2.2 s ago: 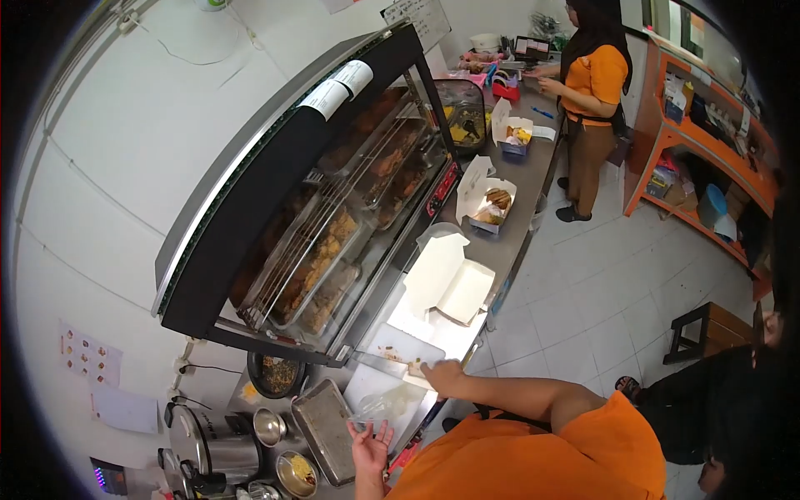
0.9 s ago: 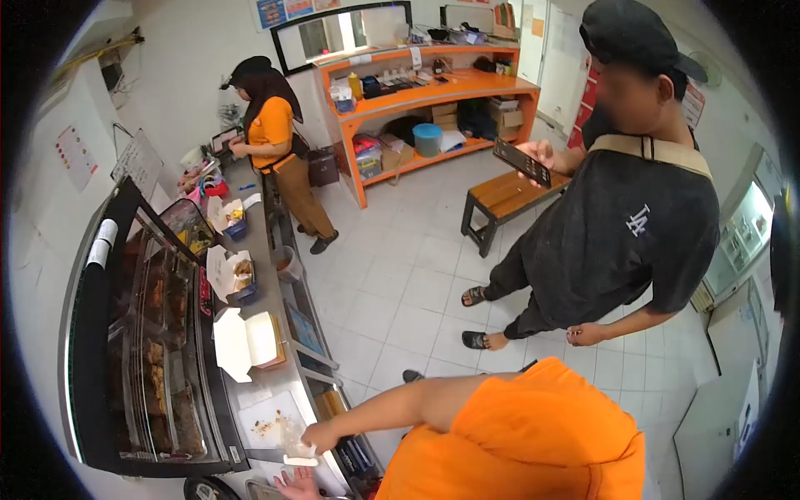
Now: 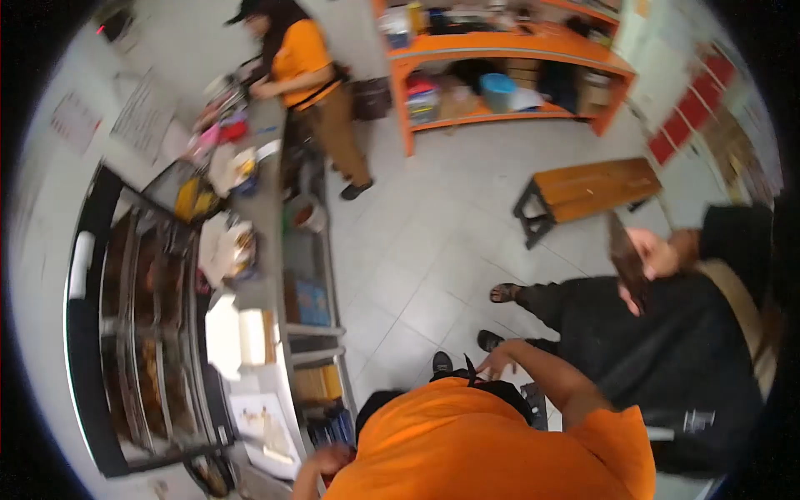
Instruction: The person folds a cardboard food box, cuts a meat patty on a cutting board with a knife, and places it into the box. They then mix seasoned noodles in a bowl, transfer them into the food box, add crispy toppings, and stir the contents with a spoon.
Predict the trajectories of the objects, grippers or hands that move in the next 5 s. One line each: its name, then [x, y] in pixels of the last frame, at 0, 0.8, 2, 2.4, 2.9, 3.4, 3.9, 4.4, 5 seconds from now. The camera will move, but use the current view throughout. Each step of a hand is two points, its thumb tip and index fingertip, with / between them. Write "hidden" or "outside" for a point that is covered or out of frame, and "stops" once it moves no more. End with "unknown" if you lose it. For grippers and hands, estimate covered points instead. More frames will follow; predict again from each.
orange seasoning sachet: hidden hidden hidden hidden hidden hidden hidden [271, 175] [290, 247]
clear plastic tub of sachets: [306, 215] [306, 215] hidden hidden [362, 249] [336, 247] [319, 240] [324, 228] [340, 234]
left hand: [350, 460]/[350, 453] [169, 163]/[181, 169] [317, 229]/[313, 236] [333, 261]/[331, 264] [323, 213]/[321, 209] [286, 201]/[287, 198] [298, 190]/[297, 184] [263, 177]/[267, 181] [290, 245]/[295, 248]
right hand: [484, 380]/[480, 375] [487, 278]/[478, 270] [285, 191]/[289, 192] [284, 192]/[288, 192] [342, 201]/[346, 198] [319, 194]/[323, 189] [298, 179]/[300, 171] [302, 169]/[307, 164] [314, 212]/[320, 212]

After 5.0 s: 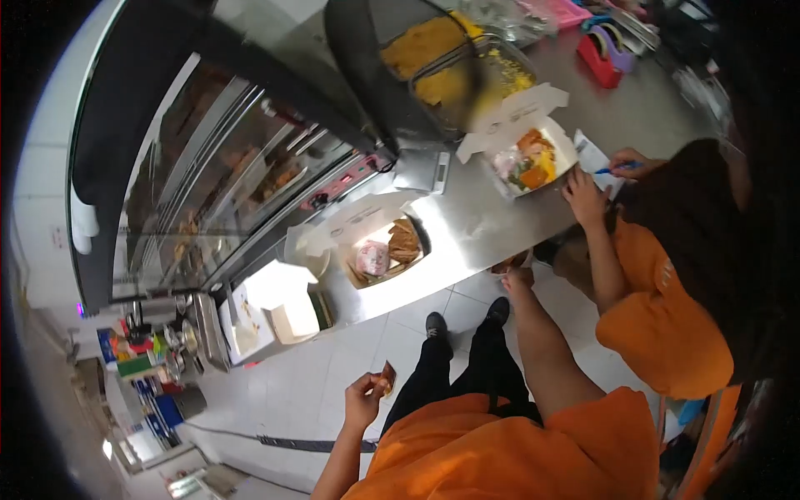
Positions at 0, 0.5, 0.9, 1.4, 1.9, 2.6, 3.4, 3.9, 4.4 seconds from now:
metal spoon: hidden hidden hidden [190, 326] [190, 326] [190, 326] [189, 329] [180, 340] [192, 340]
orange seasoning sachet: [386, 376] [361, 430] [307, 459] [246, 423] [206, 394] [199, 377] [194, 363] [188, 376] [194, 366]
left hand: [387, 379]/[386, 384] [361, 427]/[360, 428] [302, 462]/[303, 460] [249, 422]/[250, 422] [211, 396]/[212, 395] [191, 378]/[191, 379] [189, 349]/[192, 347] [183, 360]/[182, 356] [189, 351]/[189, 346]
right hand: [509, 262]/[512, 268] [405, 375]/[400, 365] [311, 458]/[313, 453] [242, 421]/[243, 420] [201, 393]/[202, 390] [190, 298]/[191, 292] [181, 331]/[183, 328] [174, 347]/[175, 345] [183, 349]/[188, 347]

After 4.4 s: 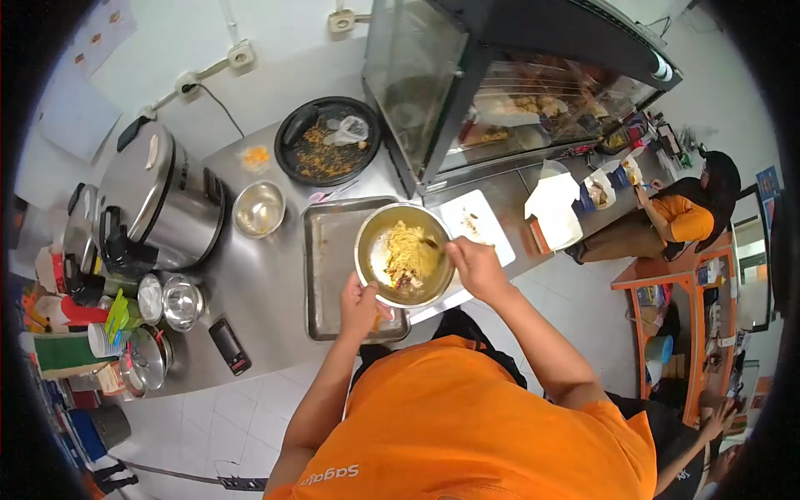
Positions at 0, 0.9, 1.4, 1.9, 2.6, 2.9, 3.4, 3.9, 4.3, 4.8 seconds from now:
steel mixing bowl: [405, 255] [508, 217] [502, 217] [498, 220] [497, 221] [501, 221] stops
yellow noodles: [409, 251] [502, 222] stops
metal spoon: [434, 245] [519, 222] [518, 230] [519, 205] [506, 236] [520, 231] [514, 217] [523, 214] [515, 228] [517, 218]
orange seasoning sachet: [379, 317] [501, 262] [498, 265] [493, 265] [492, 266] hidden hidden hidden hidden [500, 264]
left hand: [375, 281]/[378, 272] [495, 236]/[496, 232] [489, 236]/[490, 234] [486, 239]/[486, 236] [485, 239]/[484, 233] [490, 239]/[488, 233] stops
right hand: [452, 249]/[450, 250] [542, 209]/[533, 216] [539, 218]/[532, 224] [542, 204]/[534, 206] [527, 222]/[520, 226] [534, 221]/[529, 225] [532, 215]/[525, 218] [541, 213]/[532, 217] [535, 222]/[528, 223] [535, 222]/[528, 220]

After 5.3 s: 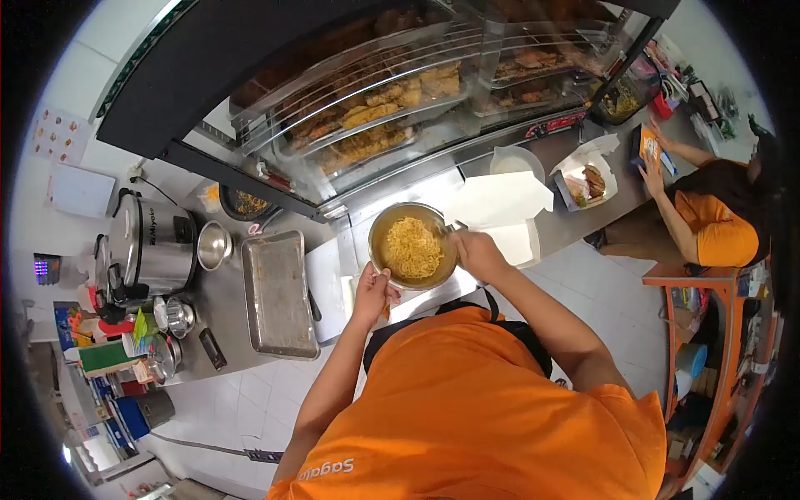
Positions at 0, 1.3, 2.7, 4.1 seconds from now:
steel mixing bowl: [412, 245] [418, 245] [416, 249] [504, 224]
yellow noodles: [411, 247] [425, 236] [416, 244] [500, 224]
metal spoon: [444, 230] [431, 262] [439, 241] [525, 236]
left hand: [387, 267]/[390, 264] [396, 269]/[399, 267] [395, 274]/[398, 266] [470, 236]/[464, 232]
right hand: [450, 238]/[450, 240] [451, 256]/[448, 256] [449, 249]/[442, 245] [535, 249]/[533, 244]

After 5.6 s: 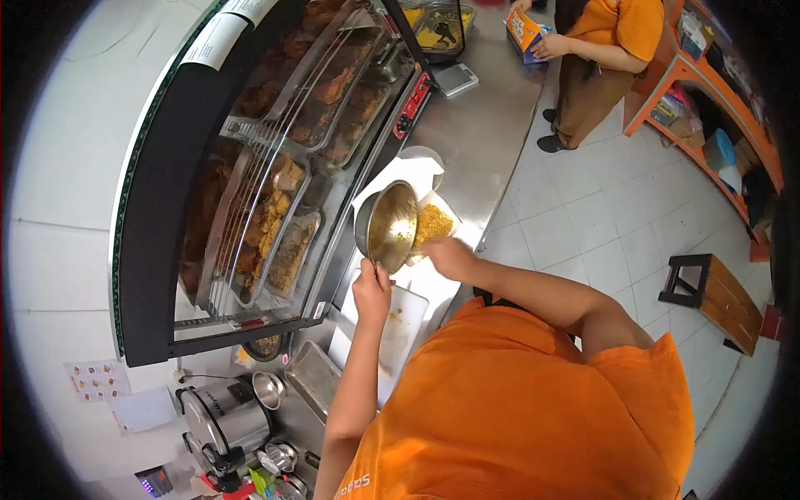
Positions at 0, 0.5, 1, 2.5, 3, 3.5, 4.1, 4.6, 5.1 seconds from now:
steel mixing bowl: [388, 226] [392, 224] [394, 224] [328, 393] [310, 454] [304, 443] stops
yellow noodles: [432, 224] [432, 224] [425, 234] stops
metal spoon: [421, 244] [431, 237] [440, 231] [333, 376] [314, 453] [309, 441] stops
orange seasoning sachet: hidden hidden hidden [363, 429] [337, 470] [344, 473] [348, 478] [314, 471] [292, 439]
pink-handled scissors: [287, 356] [287, 356] [287, 356] [287, 356] [287, 356] hidden hidden [257, 377] [317, 419]
rectangular metal tray: [314, 379] [314, 379] [314, 379] [314, 379] [333, 399] [340, 394] [330, 393] stops
left hand: [381, 264]/[378, 269] [382, 262]/[377, 267] [377, 264]/[369, 266] [341, 422]/[336, 416] [322, 469]/[321, 468] [334, 475]/[336, 473] [348, 480]/[345, 478] [310, 475]/[310, 471] [284, 437]/[282, 436]
right hand: [434, 250]/[431, 251] [446, 216]/[445, 220] [449, 225]/[454, 225] [332, 375]/[323, 360] [281, 384]/[281, 377] [279, 380]/[282, 371] [282, 383]/[281, 380] [253, 384]/[249, 379] [324, 432]/[323, 431]

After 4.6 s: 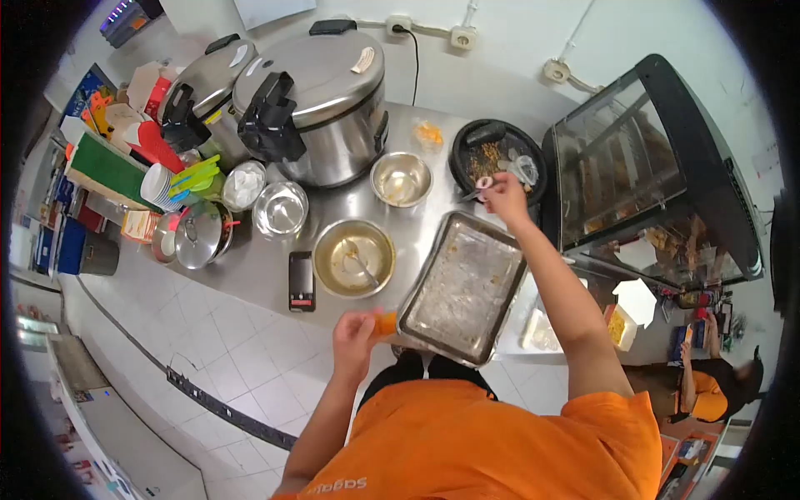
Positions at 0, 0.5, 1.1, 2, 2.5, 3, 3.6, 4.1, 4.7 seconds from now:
orange seasoning sachet: [385, 324] [518, 310] [607, 321] [594, 322] [582, 320] [624, 321] [636, 326] [629, 326] hidden
pink-handled scissors: [480, 187] [543, 327] [611, 346] [607, 333] [591, 326] [595, 332] stops
left hand: [370, 319]/[371, 314] [510, 294]/[510, 291] [604, 307]/[605, 306] [593, 306]/[594, 308] [581, 311]/[582, 307] [622, 318]/[631, 307] [636, 324]/[644, 317] [597, 300]/[598, 279] [631, 279]/[630, 258]
right hand: [486, 190]/[490, 182] [550, 349]/[548, 346] [612, 358]/[615, 341] [603, 345]/[602, 337] [587, 337]/[593, 330] [621, 346]/[619, 346] [636, 330]/[638, 324] [627, 332]/[627, 329] [623, 330]/[625, 327]

